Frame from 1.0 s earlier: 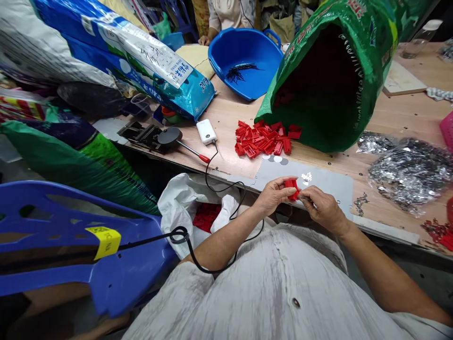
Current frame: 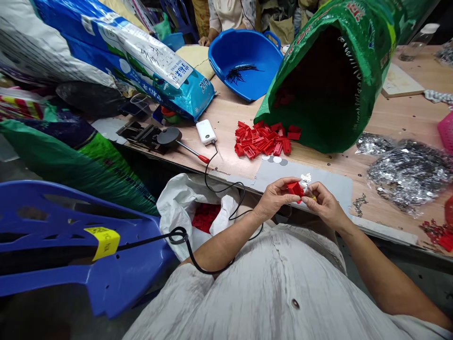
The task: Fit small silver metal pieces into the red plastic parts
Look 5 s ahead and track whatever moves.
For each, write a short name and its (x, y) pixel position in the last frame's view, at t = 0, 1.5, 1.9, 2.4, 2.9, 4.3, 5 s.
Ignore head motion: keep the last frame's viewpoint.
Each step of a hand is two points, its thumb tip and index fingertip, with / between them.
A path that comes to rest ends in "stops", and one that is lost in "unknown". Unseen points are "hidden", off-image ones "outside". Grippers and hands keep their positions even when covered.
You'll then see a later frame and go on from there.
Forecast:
red plastic part: (295, 190) (287, 192) (283, 192) (287, 198) (288, 201) (216, 201) (246, 190)
small yellow-handled screwdriver: (311, 194) (295, 197) (306, 196) (302, 200) hidden (295, 162) (262, 188)
left hand: (301, 200)/(300, 181) (292, 198)/(295, 189) (292, 199)/(290, 188) (284, 190)/(283, 196) (282, 192)/(287, 196) (217, 197)/(213, 201) (240, 183)/(242, 187)
right hand: (303, 197)/(308, 196) (298, 200)/(293, 200) (307, 200)/(301, 195) (299, 206)/(292, 190) (296, 207)/(289, 196) (288, 167)/(288, 158) (250, 193)/(254, 188)

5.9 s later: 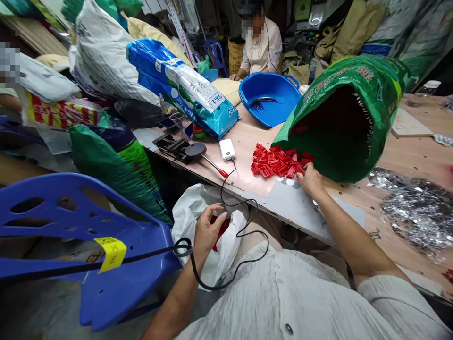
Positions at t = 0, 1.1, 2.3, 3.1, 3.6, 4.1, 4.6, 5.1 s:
red plastic part: hidden (285, 219) (300, 227) (299, 228) (298, 226) (304, 225) (302, 219) (302, 221)
small yellow-handled screwdriver: hidden (329, 207) (313, 215) (324, 211) (390, 227) (388, 234) (367, 227) (323, 226)
right hand: (299, 174)/(303, 168) (325, 208)/(322, 208) (303, 216)/(300, 216) (314, 212)/(312, 214) (381, 228)/(377, 225) (378, 230)/(375, 228) (358, 225)/(356, 223) (318, 226)/(315, 224)

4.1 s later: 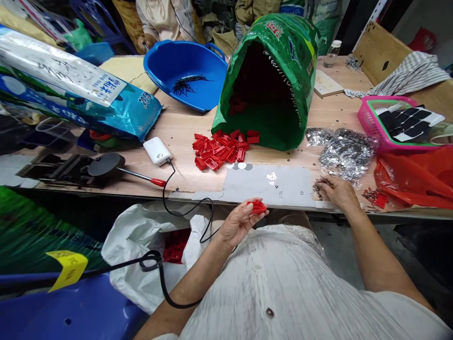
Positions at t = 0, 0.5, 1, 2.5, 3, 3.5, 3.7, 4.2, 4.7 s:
red plastic part: (258, 207) (255, 202) (254, 204) (257, 215) (253, 204) (249, 197) (252, 196) stops
small yellow-handled screwdriver: (327, 183) (310, 186) (274, 200) (270, 201) (270, 199) (270, 197) (271, 200) (265, 198) (261, 199)
left hand: (253, 204)/(260, 200) (259, 205)/(258, 197) (264, 208)/(260, 197) (263, 216)/(265, 203) (263, 209)/(260, 195) (256, 203)/(257, 190) stops
right hand: (320, 183)/(319, 182) (303, 187)/(302, 185) (270, 202)/(267, 202) (260, 207)/(266, 207) unknown

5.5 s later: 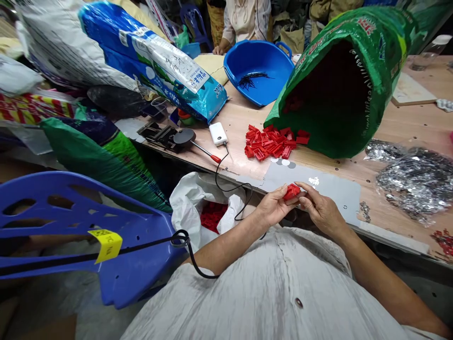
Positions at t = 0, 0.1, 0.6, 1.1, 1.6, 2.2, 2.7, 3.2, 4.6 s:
small yellow-handled screwdriver: (304, 193) (304, 193) (306, 198) (324, 190) (320, 191) (314, 193) (312, 191) (305, 198) (304, 196)
left hand: (288, 185)/(294, 187) (288, 185)/(295, 187) (290, 191)/(285, 195) (292, 197)/(285, 191) (300, 206)/(294, 192) (302, 204)/(299, 192) (299, 200)/(297, 190) (292, 198)/(301, 187) (288, 190)/(285, 195)
right hand: (302, 199)/(296, 184) (300, 199)/(295, 186) (299, 201)/(298, 189) (320, 192)/(319, 192) (308, 193)/(309, 196) (303, 193)/(302, 194) (309, 195)/(303, 189) (304, 200)/(299, 197) (302, 202)/(295, 189)

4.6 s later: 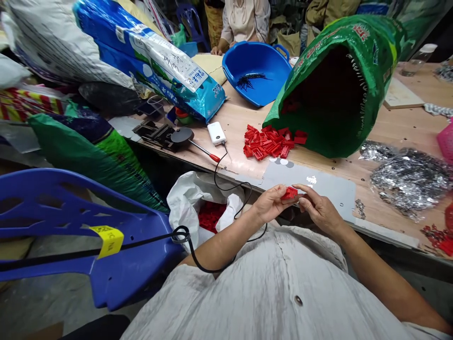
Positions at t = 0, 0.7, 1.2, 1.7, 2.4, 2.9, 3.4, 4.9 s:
small yellow-handled screwdriver: (303, 194) (304, 195) (344, 194) (379, 194) (366, 201) (368, 202) (369, 198) (311, 190)
left hand: (287, 187)/(285, 193) (289, 188)/(292, 192) (283, 190)/(277, 195) (218, 212)/(215, 205) (271, 184)/(272, 181) (286, 161)/(284, 154) (285, 155)/(287, 148) (305, 197)/(301, 185)
right hand: (301, 199)/(294, 187) (301, 199)/(294, 191) (307, 194)/(297, 189) (370, 196)/(368, 194) (360, 201)/(356, 200) (360, 200)/(362, 200) (360, 199)/(359, 196) (306, 191)/(302, 191)

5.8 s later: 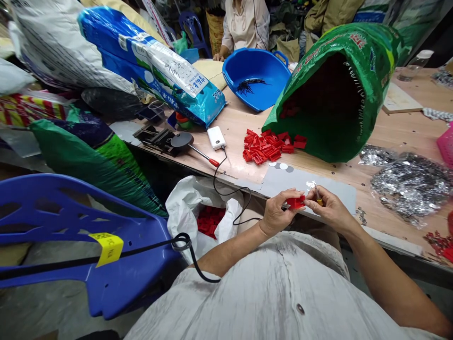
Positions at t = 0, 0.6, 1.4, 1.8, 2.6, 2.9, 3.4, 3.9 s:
red plastic part: (296, 202) (298, 206) (285, 199) (285, 198) (288, 195) stops
small yellow-handled screwdriver: (317, 197) (315, 199) (322, 191) (316, 187) (321, 186) (323, 185) (319, 190) (311, 195)
left hand: (307, 210)/(302, 196) (309, 215)/(303, 201) (292, 207)/(283, 195) (292, 205)/(286, 193) (294, 202)/(289, 186) (293, 202)/(289, 187) (295, 204)/(291, 188) (297, 206)/(293, 190)
right hand: (305, 200)/(308, 201) (304, 204)/(306, 202) (316, 193)/(314, 192) (312, 190)/(311, 191) (316, 187)/(314, 188) (317, 186)/(315, 185) (307, 194)/(307, 192) (297, 198)/(301, 199)

